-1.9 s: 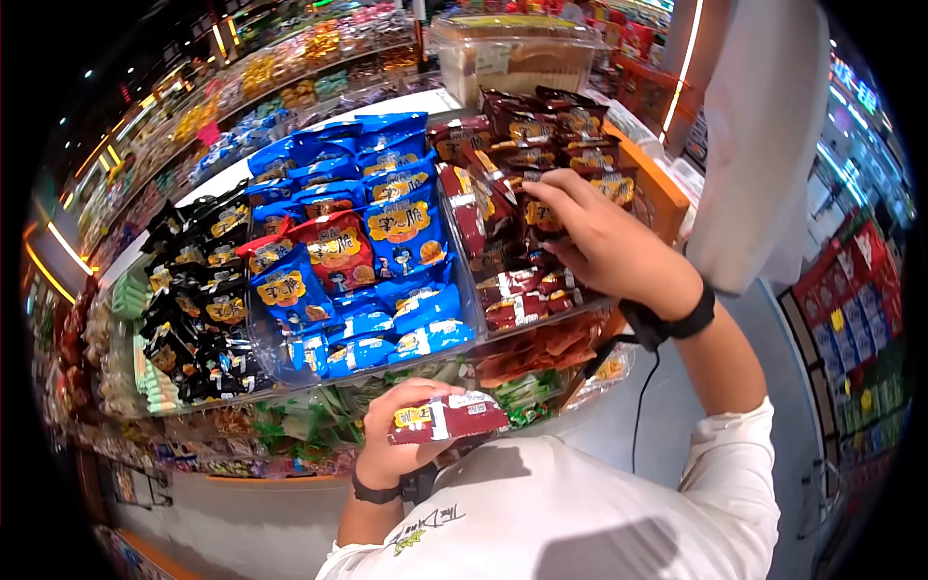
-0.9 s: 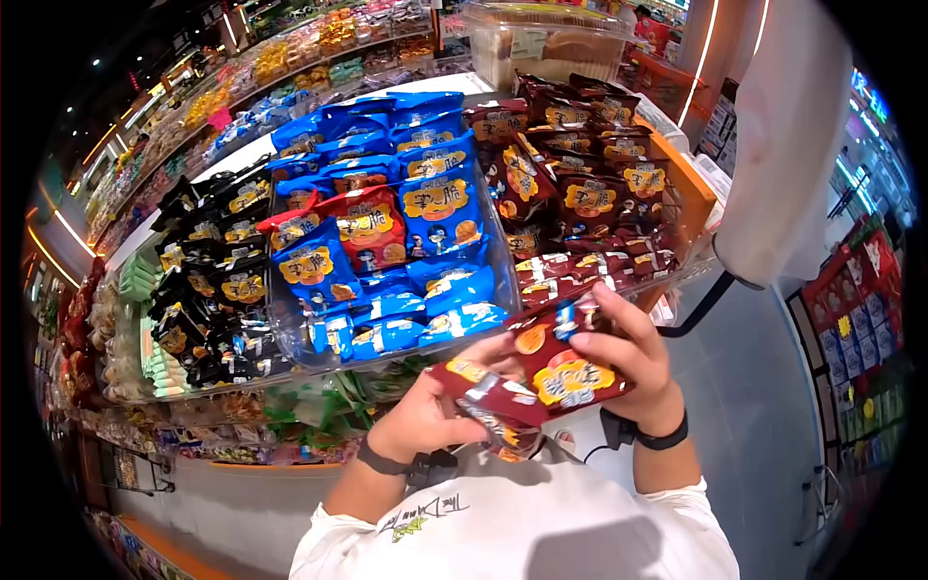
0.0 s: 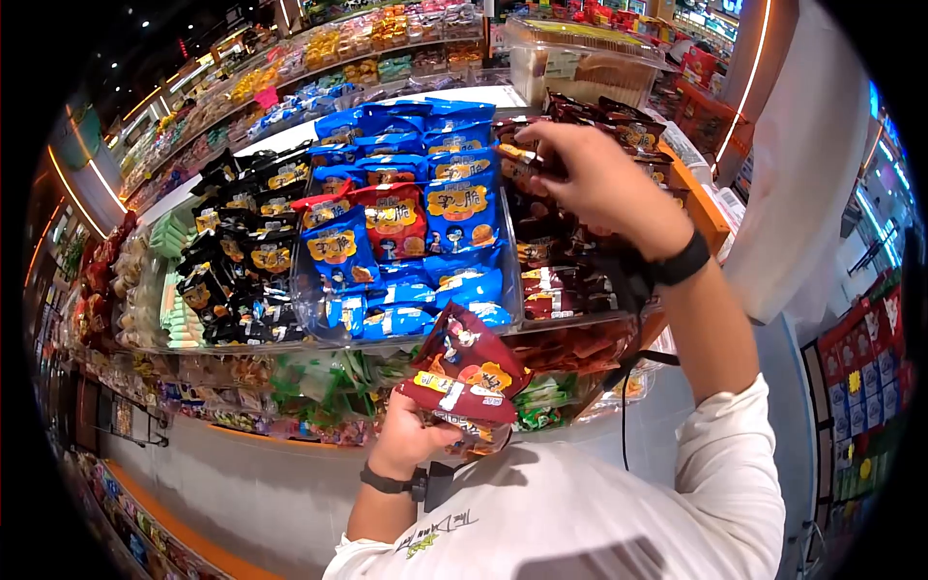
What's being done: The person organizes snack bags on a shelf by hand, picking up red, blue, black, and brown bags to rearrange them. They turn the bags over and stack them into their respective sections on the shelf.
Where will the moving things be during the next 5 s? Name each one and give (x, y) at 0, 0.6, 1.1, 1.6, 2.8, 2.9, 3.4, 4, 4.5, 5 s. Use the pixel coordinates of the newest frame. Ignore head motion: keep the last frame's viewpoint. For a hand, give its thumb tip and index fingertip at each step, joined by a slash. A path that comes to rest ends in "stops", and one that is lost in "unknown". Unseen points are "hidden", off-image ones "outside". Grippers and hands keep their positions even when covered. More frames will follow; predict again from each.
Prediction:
dark red snack bag: (458, 403) (439, 408) (452, 422) (464, 415) (514, 400) (520, 397) (541, 384) (516, 395) (505, 397) (519, 397)
dark red snack bag: (468, 358) (457, 366) (466, 375) (480, 372) (540, 364) (546, 360) (562, 347) (537, 356) (527, 359) (535, 360)
dark red snack bag: (525, 171) (536, 191) (535, 185) (539, 193) (546, 201) stops
left hand: (461, 437)/(457, 376) (431, 441)/(447, 381) (439, 451)/(457, 400) (449, 446)/(471, 389) (497, 429)/(519, 372) (504, 426)/(525, 369) (527, 411)/(540, 354) (502, 422)/(519, 365) (490, 425)/(509, 368) (503, 427)/(517, 371)
right hand: (531, 181)/(521, 142) (554, 193)/(526, 153) (556, 181)/(532, 150) (564, 181)/(528, 162) (664, 240)/(675, 201) (660, 245)/(671, 211) (651, 227)/(660, 206) (647, 179)/(638, 165) (603, 181)/(617, 156) (619, 196)/(603, 180)

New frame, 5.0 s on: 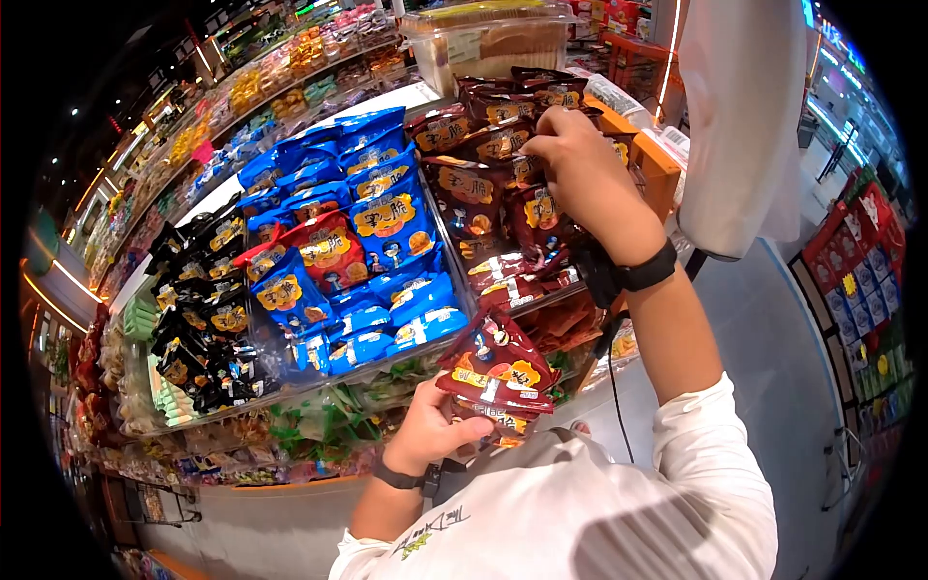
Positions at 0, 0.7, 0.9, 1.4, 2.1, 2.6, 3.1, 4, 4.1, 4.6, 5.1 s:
dark red snack bag: (494, 397) (506, 396) (532, 381) (569, 350) (369, 322) (386, 309) (398, 308) stops
dark red snack bag: (500, 357) (514, 349) (545, 327) (555, 297) (392, 292) (381, 263) stops
dark red snack bag: (541, 220) (541, 220) (541, 220) (541, 220) (536, 228) (537, 251) (381, 342) (293, 342) (288, 338) (270, 339) (360, 148)
left hand: (488, 430)/(489, 369) (495, 429)/(502, 361) (527, 400)/(486, 288) (567, 353)/(488, 300) (374, 352)/(354, 271) (377, 325)/(355, 263) (317, 374)/(312, 355) (318, 380)/(292, 361) (312, 375)/(296, 354) (279, 371)/(249, 359) (335, 186)/(340, 160)
right hand: (552, 165)/(530, 152) (598, 293)/(595, 273) (590, 325)/(587, 272) (617, 345)/(603, 293) (521, 266)/(552, 184) (520, 288)/(541, 204) (421, 384)/(365, 329) (341, 364)/(289, 333) (354, 376)/(298, 350) (406, 375)/(380, 332) (475, 372)/(454, 332)

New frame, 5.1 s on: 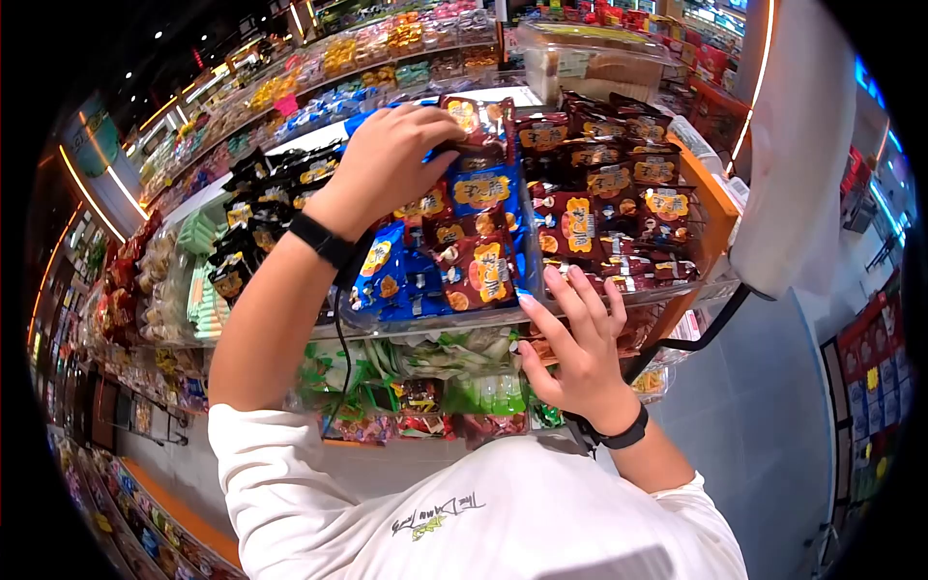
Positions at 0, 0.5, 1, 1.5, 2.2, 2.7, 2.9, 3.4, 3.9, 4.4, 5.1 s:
dark red snack bag: (570, 225) (570, 224) (609, 229) (503, 385) (520, 376) (585, 178) (575, 172) (557, 131) (543, 104) (485, 134) (566, 147)
dark red snack bag: (609, 183) (609, 183) (609, 183) (597, 180) (628, 244) (638, 327) (632, 351) (638, 359) (572, 187) (550, 201) (589, 193)
left hand: (446, 152)/(456, 131) (438, 201)/(447, 182) (561, 290)/(587, 183) (514, 408)/(514, 357) (515, 399)/(526, 352) (560, 193)/(554, 153) (567, 181)/(563, 145) (557, 141)/(545, 102) (528, 106)/(509, 62) (463, 144)/(452, 97) (553, 157)/(541, 123)
right hand: (530, 346)/(524, 301) (588, 255)/(613, 219) (637, 252)/(644, 221) (616, 198)/(602, 153) (645, 261)/(661, 231) (648, 336)/(657, 302) (653, 357)/(660, 324) (659, 363)/(663, 318) (593, 181)/(589, 169) (563, 193)/(568, 180) (607, 191)/(599, 166)

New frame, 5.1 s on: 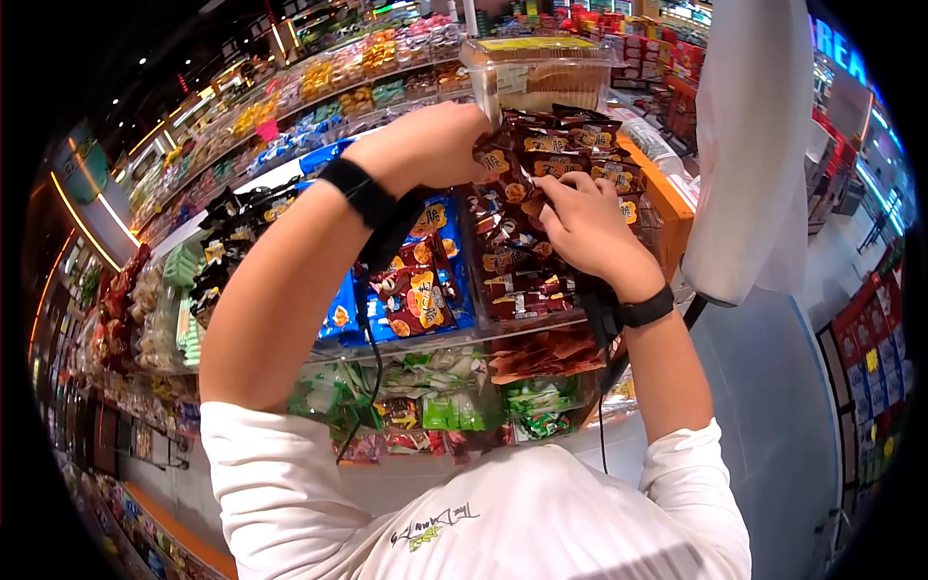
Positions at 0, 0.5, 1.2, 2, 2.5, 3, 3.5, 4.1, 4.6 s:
dark red snack bag: (628, 213) (628, 213) (628, 213) (628, 213) (628, 213) (614, 216) (593, 226) (578, 205) (554, 213)
dark red snack bag: (534, 210) (543, 207) (547, 210) (539, 290) (500, 211) (504, 209) (498, 215) stops
left hand: (483, 180)/(473, 147) (486, 182)/(469, 152) (482, 174)/(478, 165) (522, 311)/(522, 259) (478, 211)/(476, 190) (487, 227)/(486, 189) (562, 378)/(567, 346) (568, 396)/(576, 354) (563, 401)/(571, 362)
right hand: (546, 208)/(539, 182) (573, 196)/(576, 192) (566, 202)/(572, 193) (566, 293)/(594, 234) (529, 241)/(525, 186) (600, 264)/(612, 213) (593, 261)/(623, 195) (593, 227)/(595, 160) (582, 235)/(561, 164)

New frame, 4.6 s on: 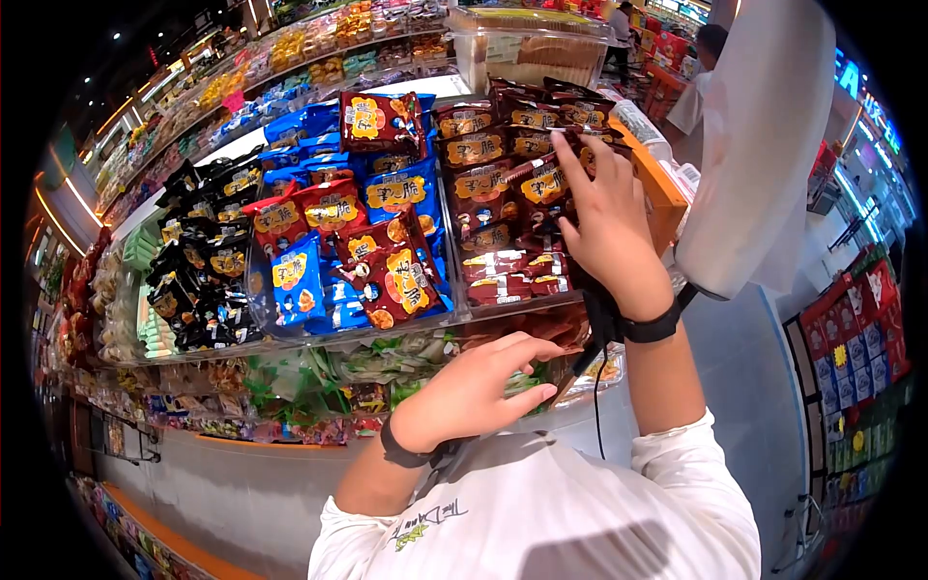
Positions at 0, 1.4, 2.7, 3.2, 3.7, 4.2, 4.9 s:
dark red snack bag: (400, 283) (400, 283) (405, 283) (538, 272) (580, 199) (618, 188) (612, 189)
left hand: (551, 393)/(558, 352) (547, 406)/(554, 369) (384, 312)/(353, 275) (504, 326)/(505, 248) (571, 209)/(554, 183) (601, 182)/(599, 159) (583, 174)/(598, 133)
right hand: (570, 216)/(556, 140) (551, 200)/(527, 152) (431, 310)/(443, 261) (557, 310)/(562, 280) (604, 300)/(628, 242) (586, 271)/(614, 221) (582, 257)/(611, 211)

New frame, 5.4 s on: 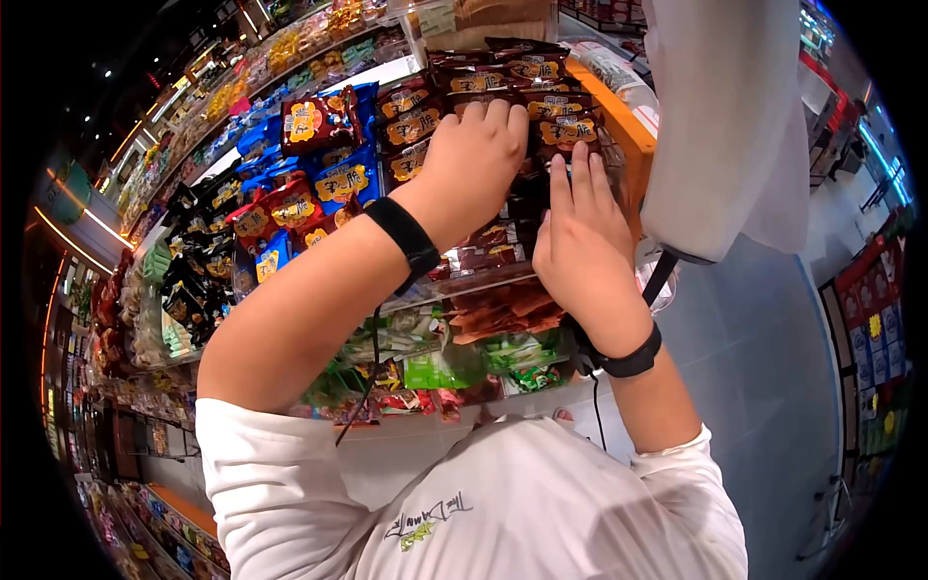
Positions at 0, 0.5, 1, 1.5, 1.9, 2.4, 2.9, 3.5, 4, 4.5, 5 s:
dark red snack bag: hidden hidden hidden hidden (327, 246) (331, 256) (381, 222) (433, 186) (436, 191) (431, 199) (431, 199)
dark red snack bag: (319, 122) (319, 122) (319, 122) (319, 122) (319, 122) (319, 122) (319, 122) (319, 122) (319, 122) (328, 121) (500, 174)
left hand: (495, 177)/(510, 114) (479, 176)/(510, 118) (482, 179)/(519, 115) (401, 210)/(410, 93) (309, 258)/(292, 197) (331, 264)/(326, 215) (357, 214)/(342, 133) (419, 189)/(421, 155) (419, 196)/(416, 164) (317, 119)/(297, 85) (471, 176)/(467, 137)
right hand: (554, 219)/(562, 157) (552, 219)/(550, 176) (535, 225)/(547, 179) (512, 260)/(503, 214) (372, 287)/(376, 271) (360, 269)/(342, 224) (418, 235)/(432, 196) (479, 223)/(486, 188) (479, 215)/(484, 197) (463, 236)/(473, 209) (549, 228)/(590, 161)

